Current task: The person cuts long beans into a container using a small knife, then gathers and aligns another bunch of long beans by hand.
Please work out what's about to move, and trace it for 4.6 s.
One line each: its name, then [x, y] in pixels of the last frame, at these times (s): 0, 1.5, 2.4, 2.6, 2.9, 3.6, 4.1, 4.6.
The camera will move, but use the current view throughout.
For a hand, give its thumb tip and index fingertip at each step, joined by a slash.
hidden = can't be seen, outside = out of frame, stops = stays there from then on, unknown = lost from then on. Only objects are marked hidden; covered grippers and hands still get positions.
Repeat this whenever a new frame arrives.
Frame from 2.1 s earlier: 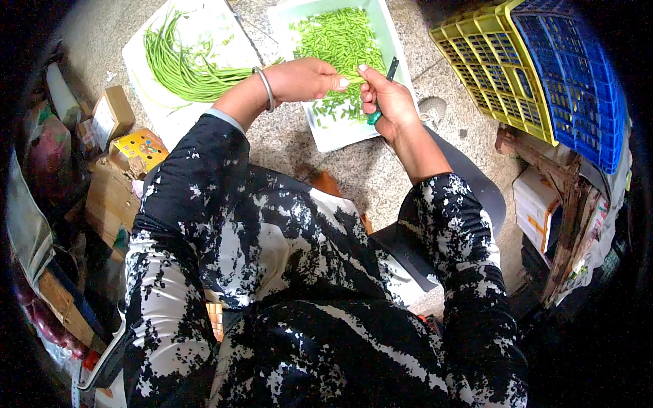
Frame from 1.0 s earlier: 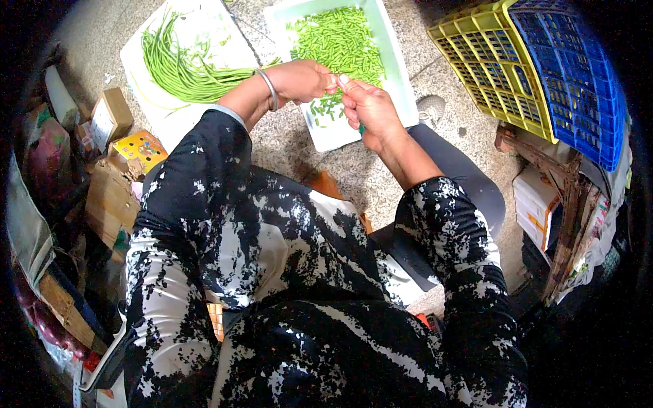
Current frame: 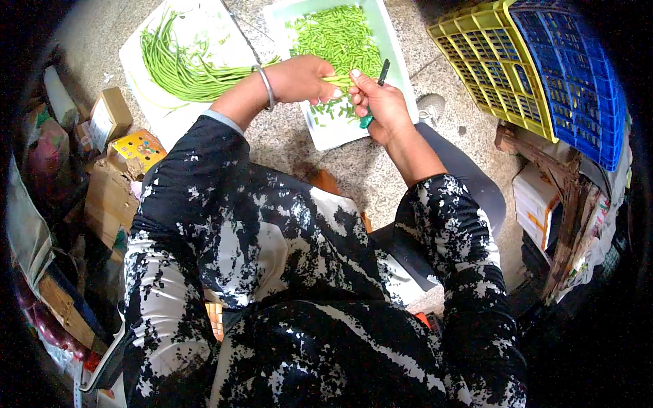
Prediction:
small green-handled knife: [374, 97] [358, 110] [365, 96] [363, 113] [364, 122] [358, 113] [357, 113] [362, 109]
a few long beans: [339, 81] [344, 82] [334, 63] [332, 69] [325, 65] [327, 71] [331, 77] [335, 74]
left hand: [339, 96]/[332, 95] [337, 77]/[332, 78] [320, 69]/[313, 72] [321, 74]/[314, 78] [307, 72]/[300, 78] [320, 74]/[311, 81] [331, 77]/[321, 83] [329, 80]/[320, 83]
right hand: [354, 73]/[355, 81] [350, 73]/[345, 86] [375, 57]/[351, 68] [355, 64]/[342, 67] [350, 72]/[341, 74] [345, 70]/[330, 77] [344, 73]/[330, 76] [350, 66]/[335, 68]

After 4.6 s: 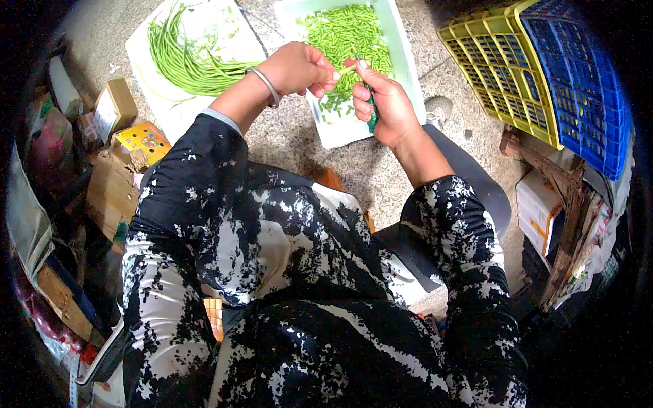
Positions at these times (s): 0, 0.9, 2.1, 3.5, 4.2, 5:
small green-handled knife: [372, 108] [373, 110] [340, 93] [275, 40] [281, 48] [249, 74]
bunch of long beans: [188, 65] [188, 65] [188, 65] [188, 65] [188, 65] [198, 81]
second bunch of long beans: [179, 75] [179, 75] [179, 75] [179, 75] [179, 75] [150, 108]
left hand: [339, 77]/[330, 80] [341, 75]/[329, 78] [282, 154]/[285, 151] [245, 159]/[247, 153] [236, 175]/[236, 173] [207, 94]/[229, 98]
right hand: [362, 64]/[346, 66] [364, 70]/[348, 76] [323, 97]/[324, 102] [260, 44]/[270, 41] [269, 55]/[279, 42] [240, 93]/[243, 90]

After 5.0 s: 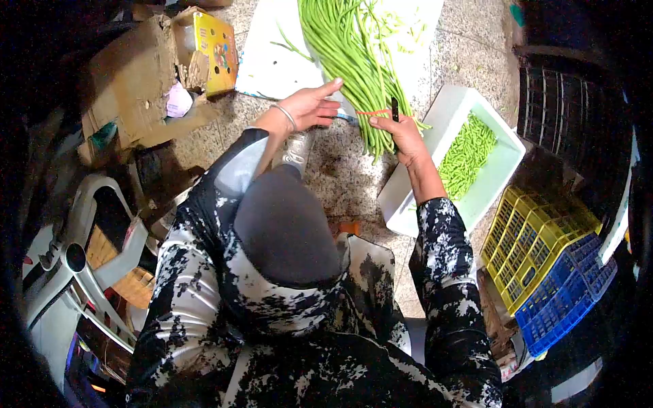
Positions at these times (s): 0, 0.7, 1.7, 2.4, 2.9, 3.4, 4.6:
small green-handled knife: [395, 113] [354, 127] [357, 164] [365, 175] [398, 121] [423, 78] [468, 110]
bunch of long beans: [349, 63] [334, 60] [328, 44] [327, 52] [326, 59] [327, 61] [324, 65]
second bunch of long beans: [337, 67] [322, 62] [313, 48] [313, 55] [313, 62] [314, 65] [313, 68]
red rubber band: [373, 113] [338, 111] [335, 140] [343, 165] hidden hidden hidden
left hand: [336, 81]/[340, 97] [326, 66]/[356, 80] [346, 90]/[346, 93] [339, 83]/[345, 88] [338, 85]/[342, 87] [343, 88]/[347, 92] [340, 89]/[345, 93]
right hand: [373, 121]/[370, 115] [363, 125]/[358, 113] [347, 160]/[354, 163] [346, 171]/[348, 184] [392, 166]/[392, 174] [415, 80]/[423, 76] [474, 104]/[480, 115]

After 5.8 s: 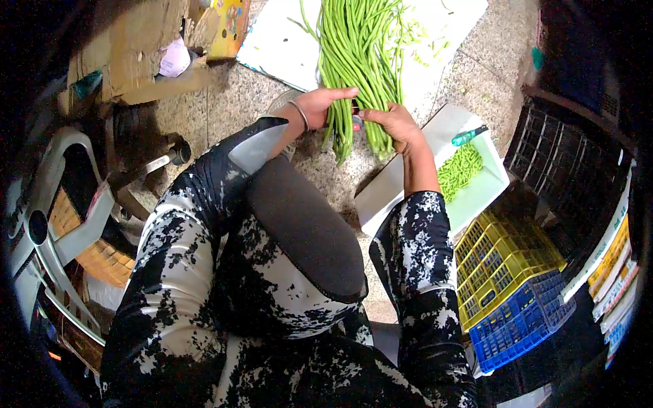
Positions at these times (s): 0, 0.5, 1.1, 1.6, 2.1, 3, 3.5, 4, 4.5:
bunch of long beans: [367, 66] outside hidden hidden hidden outside outside [516, 301] hidden
second bunch of long beans: [338, 71] [349, 54] [352, 40] [354, 34] [260, 16] stops
left hand: [357, 90]/[365, 97] [367, 92]/[364, 96] [363, 93]/[353, 92] [348, 68]/[345, 62] unknown
right hand: [364, 112]/[365, 108] [513, 26]/[495, 30] unknown

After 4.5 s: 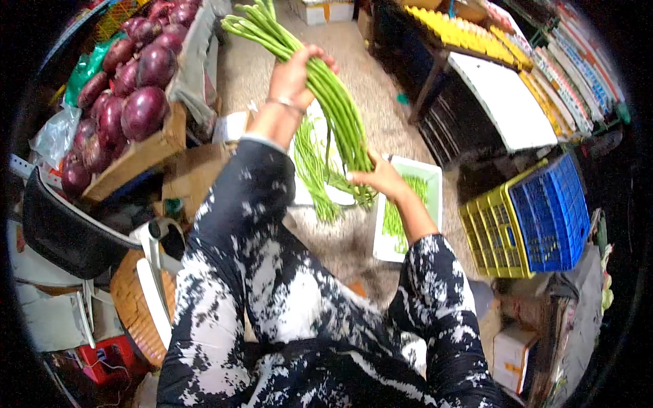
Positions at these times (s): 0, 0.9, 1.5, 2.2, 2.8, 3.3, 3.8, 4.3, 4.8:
bunch of long beans: [332, 97] [316, 107] [314, 113] [311, 114] [310, 111] [309, 116] stops
left hand: [314, 47]/[315, 49] [334, 112]/[330, 103] [322, 98]/[325, 99] [322, 103]/[324, 104] [321, 101]/[327, 104] [316, 100]/[321, 102] [316, 95]/[322, 102] [312, 98]/[313, 107] [317, 98]/[319, 105]
right hand: [349, 176]/[358, 148] [321, 75]/[330, 73] [367, 72]/[360, 69] [373, 56]/[360, 63] [351, 46]/[341, 59] [363, 54]/[357, 67] [341, 57]/[344, 64] [357, 49]/[360, 63] [344, 53]/[350, 59]

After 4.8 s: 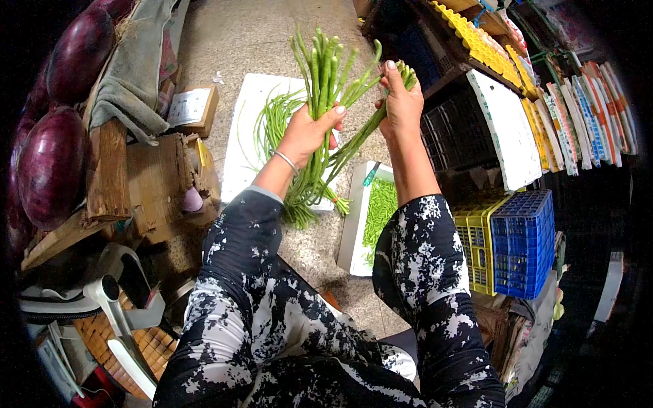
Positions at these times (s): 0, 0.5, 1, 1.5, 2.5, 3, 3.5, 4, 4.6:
left hand: [343, 109]/[339, 112] [321, 98]/[321, 101] [336, 104]/[334, 109] [333, 102]/[332, 105] [333, 102]/[332, 109] [340, 108]/[334, 113] [336, 103]/[335, 108] [335, 102]/[335, 107] [342, 110]/[345, 113]
right hand: [390, 64]/[392, 70] [412, 77]/[418, 72] [350, 81]/[353, 85] [385, 72]/[375, 75] [373, 68]/[371, 75] [380, 53]/[381, 61] [346, 69]/[355, 74] [373, 61]/[372, 66] [380, 53]/[378, 59]

